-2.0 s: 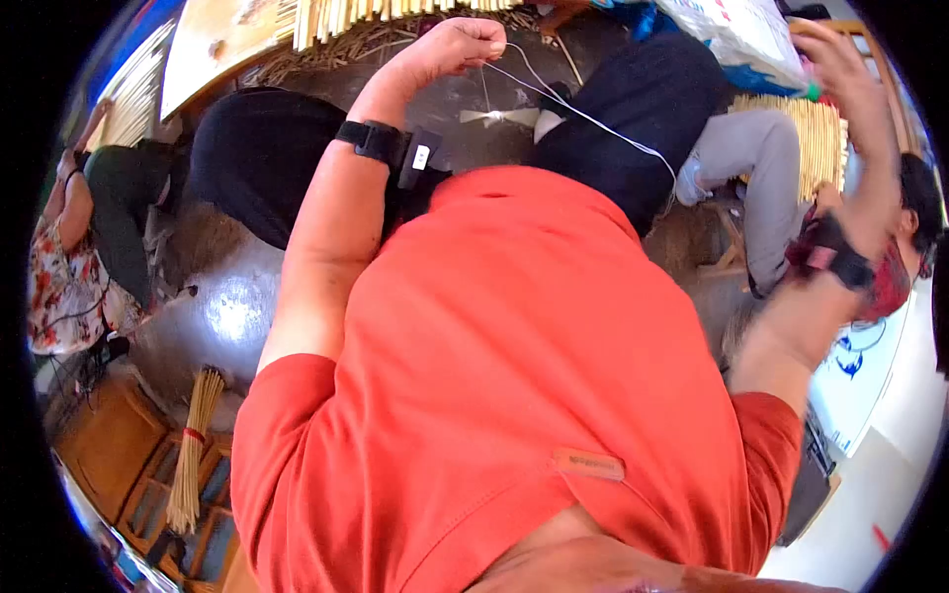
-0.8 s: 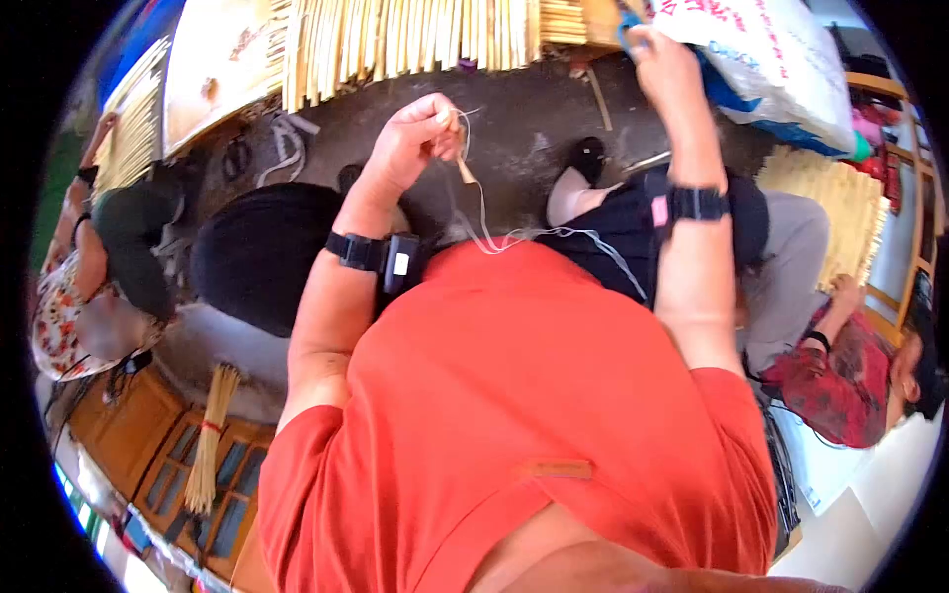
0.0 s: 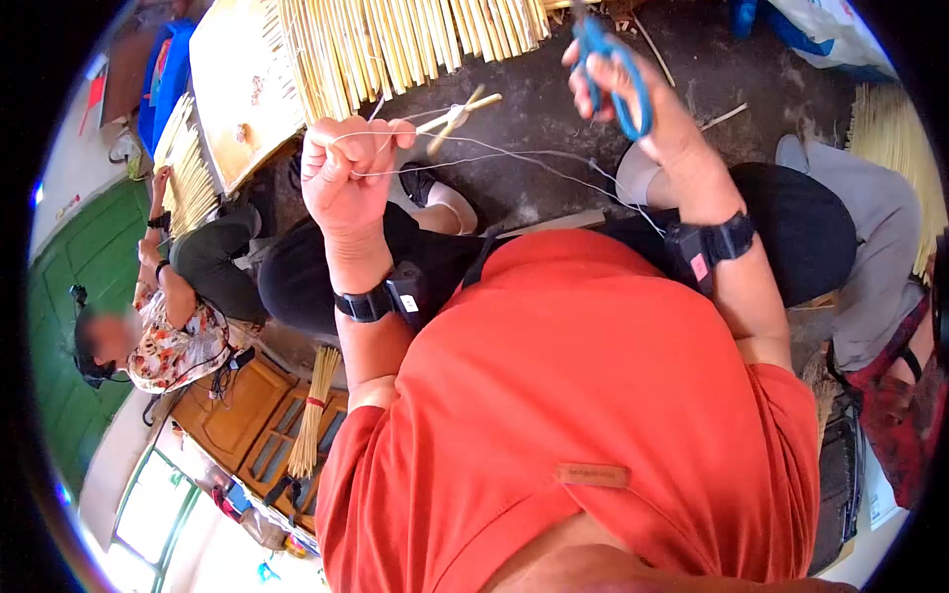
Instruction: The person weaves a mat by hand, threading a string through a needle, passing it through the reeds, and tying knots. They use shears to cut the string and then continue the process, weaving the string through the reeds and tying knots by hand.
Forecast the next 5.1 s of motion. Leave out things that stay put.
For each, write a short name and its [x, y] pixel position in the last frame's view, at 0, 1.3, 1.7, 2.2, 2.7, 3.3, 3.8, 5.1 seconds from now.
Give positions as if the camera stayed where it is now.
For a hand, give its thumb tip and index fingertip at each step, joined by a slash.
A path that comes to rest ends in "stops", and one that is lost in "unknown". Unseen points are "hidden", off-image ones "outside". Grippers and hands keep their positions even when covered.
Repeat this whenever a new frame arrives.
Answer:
blue-handled shears: [605, 62] [534, 172] [526, 169] [503, 147] [554, 181] outside outside outside
white string: [497, 150] [427, 194] [396, 183] [378, 195] [391, 255] [490, 192] [475, 183] [430, 208]
metal needle: [377, 108] [393, 162] [369, 149] [368, 182] [368, 215] hidden hidden hidden
small cross of reed sticks: [457, 116] [491, 128] [492, 147] [509, 133] stops
left hand: [332, 155]/[356, 162] [334, 224]/[360, 224] [312, 205]/[337, 206] [320, 239]/[338, 243] [319, 267]/[343, 261] [422, 145]/[419, 153] [435, 136]/[430, 145] [335, 141]/[350, 150]
right hand: [594, 60]/[572, 68] [517, 160]/[517, 194] [510, 160]/[518, 192] [487, 129]/[492, 162] [550, 182]/[563, 170] outside outside [585, 86]/[589, 106]

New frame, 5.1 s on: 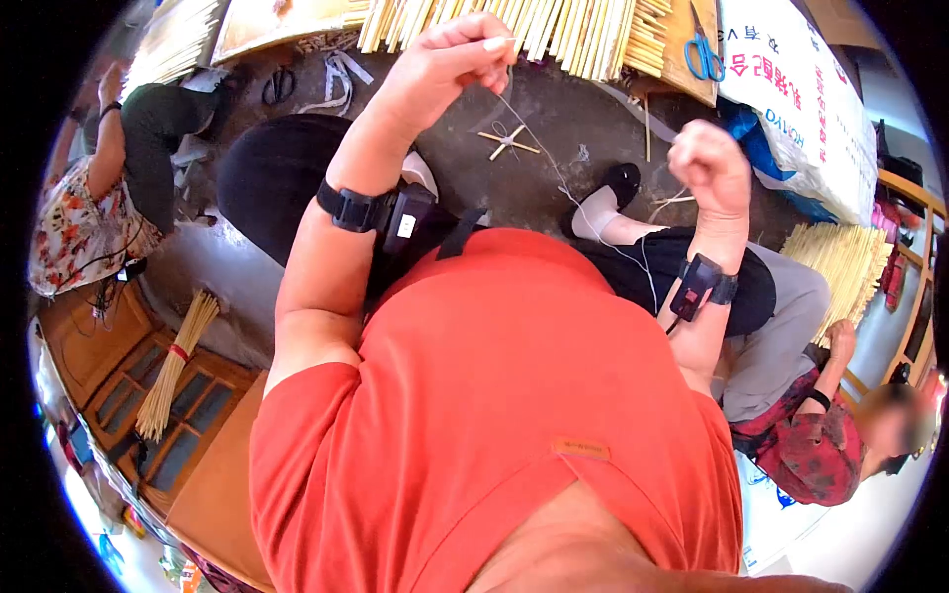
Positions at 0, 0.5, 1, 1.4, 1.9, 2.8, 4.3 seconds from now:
white string: [543, 148] [509, 153] [551, 163] [564, 159] [537, 142] [560, 150] [579, 178]
metal needle: hidden [495, 47] [547, 92] [486, 79] [500, 117] [518, 176] [546, 94]
left hand: [506, 44]/[508, 60] [404, 60]/[412, 86] [521, 131]/[517, 146] [518, 111]/[525, 111] [529, 123]/[543, 106] [552, 134]/[559, 133] [542, 84]/[562, 88]
right hand: [689, 136]/[680, 148] [559, 107]/[546, 97] [573, 93]/[563, 97] [645, 86]/[637, 87] [625, 96]/[616, 107] [633, 134]/[615, 144] [574, 121]/[573, 129]

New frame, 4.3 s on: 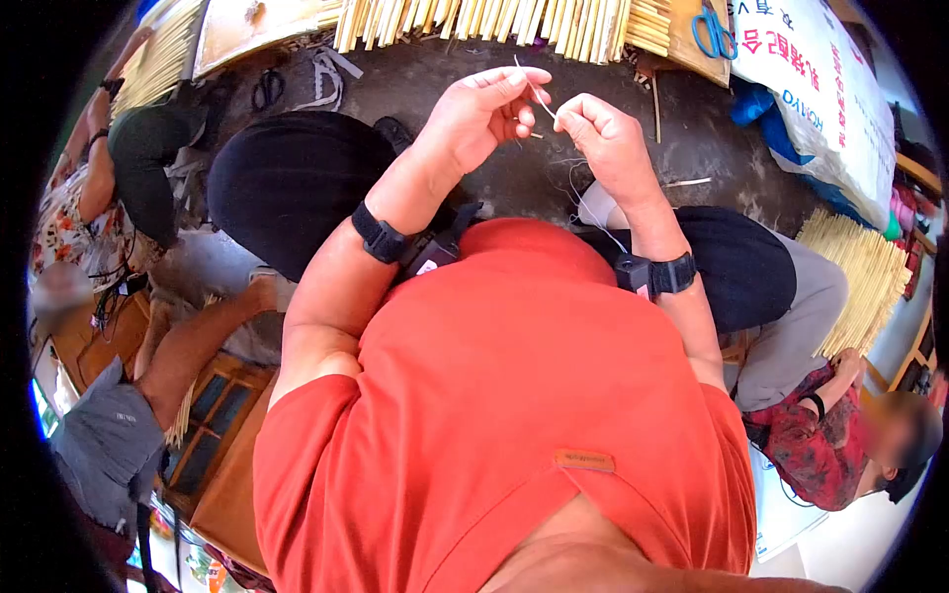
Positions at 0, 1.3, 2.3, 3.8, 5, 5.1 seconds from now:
woven reed mat: [497, 21] [497, 21] outside outside outside outside
white string: [571, 178] [634, 134] [578, 147] [570, 121] [487, 102] [485, 97]
metal needle: [529, 85] hidden [610, 67] [621, 55] hidden hidden
left hand: [522, 74]/[548, 76] [556, 88]/[565, 86] outside [583, 24]/[583, 19] outside outside
right hand: [563, 113]/[563, 123] [569, 97]/[565, 111] [613, 71]/[605, 74] [620, 64]/[610, 64] [509, 8]/[498, 12] [527, 12]/[517, 15]

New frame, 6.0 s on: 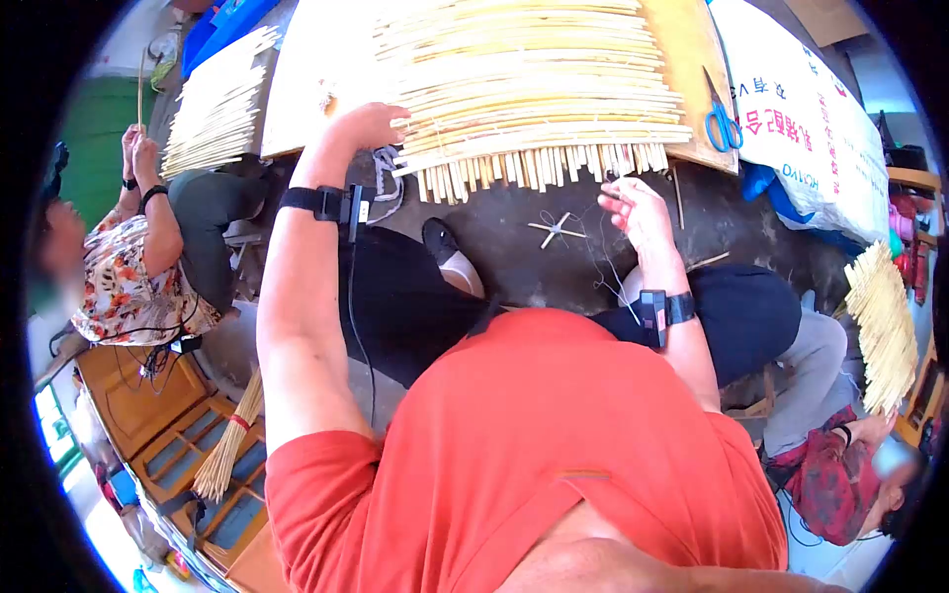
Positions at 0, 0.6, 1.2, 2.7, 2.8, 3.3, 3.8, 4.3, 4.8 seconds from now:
woven reed mat: [531, 82] [525, 69] [527, 75] [530, 61] stops
white string: [611, 267] [580, 180] [567, 109] [596, 216] [596, 218] [579, 194] [563, 203] [620, 207] [590, 101]
metal needle: [614, 179] [577, 96] [537, 27] hidden hidden [528, 9] hidden hidden hidden
left hand: [398, 130]/[413, 106] [505, 44]/[503, 30] [502, 35]/[499, 33] [508, 23]/[507, 25] [501, 16]/[504, 21] [531, 15]/[546, 3] outside/[503, 2] [570, 19]/[571, 30] [575, 29]/[576, 41]
right hand: [626, 172]/[619, 176] [585, 52]/[580, 63] [546, 29]/[550, 36] [537, 34]/[541, 38] [539, 32]/[539, 35] [551, 12]/[545, 25] [833, 79]/[844, 44] unknown

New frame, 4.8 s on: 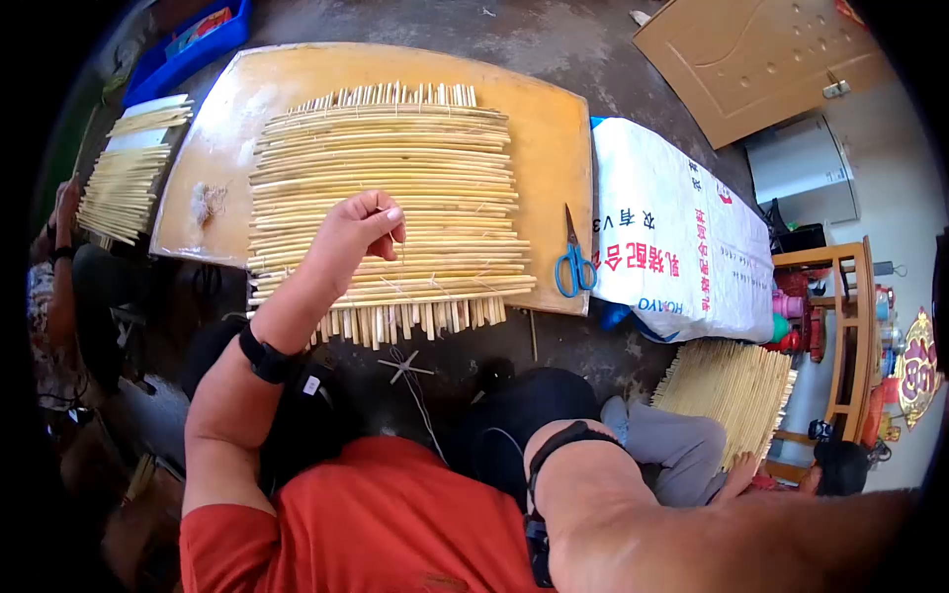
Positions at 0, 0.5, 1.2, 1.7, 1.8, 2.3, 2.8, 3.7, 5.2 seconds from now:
white string: [400, 289] [397, 291] [414, 405] [396, 304] [394, 302] [408, 308] [412, 379] [411, 380] [426, 381]
left hand: [399, 206]/[397, 220] [402, 215]/[397, 229] [408, 219]/[407, 232] [413, 230]/[411, 241] [413, 226]/[411, 239] [422, 264]/[421, 259] [406, 227]/[402, 225] [383, 210]/[385, 217] [422, 266]/[420, 270]
right hand: outside [779, 560]/[791, 573] outside unknown

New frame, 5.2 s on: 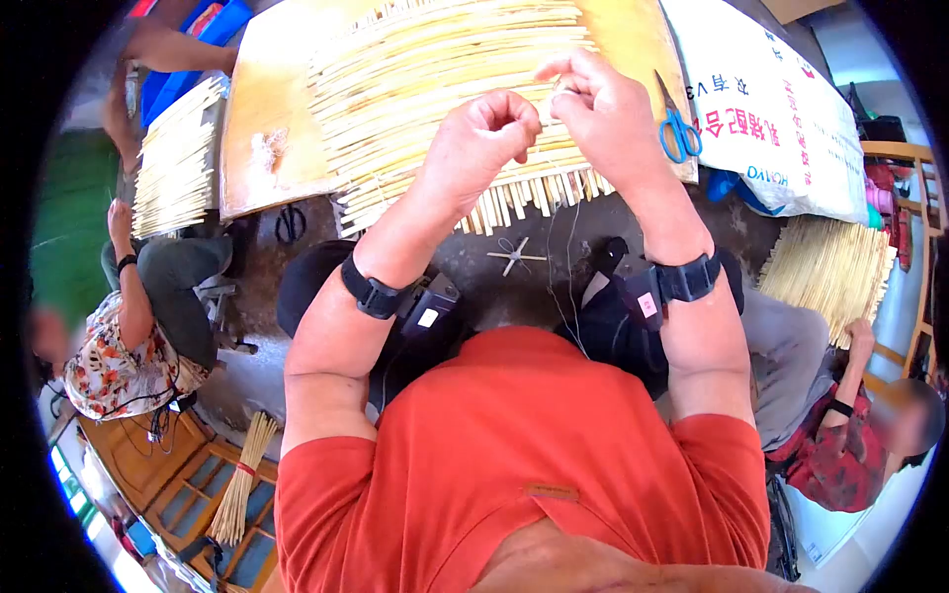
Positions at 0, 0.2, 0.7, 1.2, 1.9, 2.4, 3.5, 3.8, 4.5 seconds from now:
white string: [564, 245] [562, 237] [566, 242] [577, 256] [558, 253] [557, 259] [592, 265] [569, 255] [565, 270]
left hand: [538, 120]/[537, 125] [508, 91]/[506, 101] [517, 95]/[524, 100] [521, 87]/[521, 95] [500, 68]/[496, 64] [507, 87]/[508, 83] [510, 98]/[519, 103] [520, 107]/[534, 106] [525, 105]/[524, 105]
right hand: [562, 91]/[548, 80] [569, 100]/[546, 85] [543, 92]/[549, 89] [538, 88]/[548, 82] [583, 56]/[574, 57] [529, 93]/[532, 89] [570, 68]/[569, 69] [550, 91]/[552, 80] [538, 105]/[542, 98]

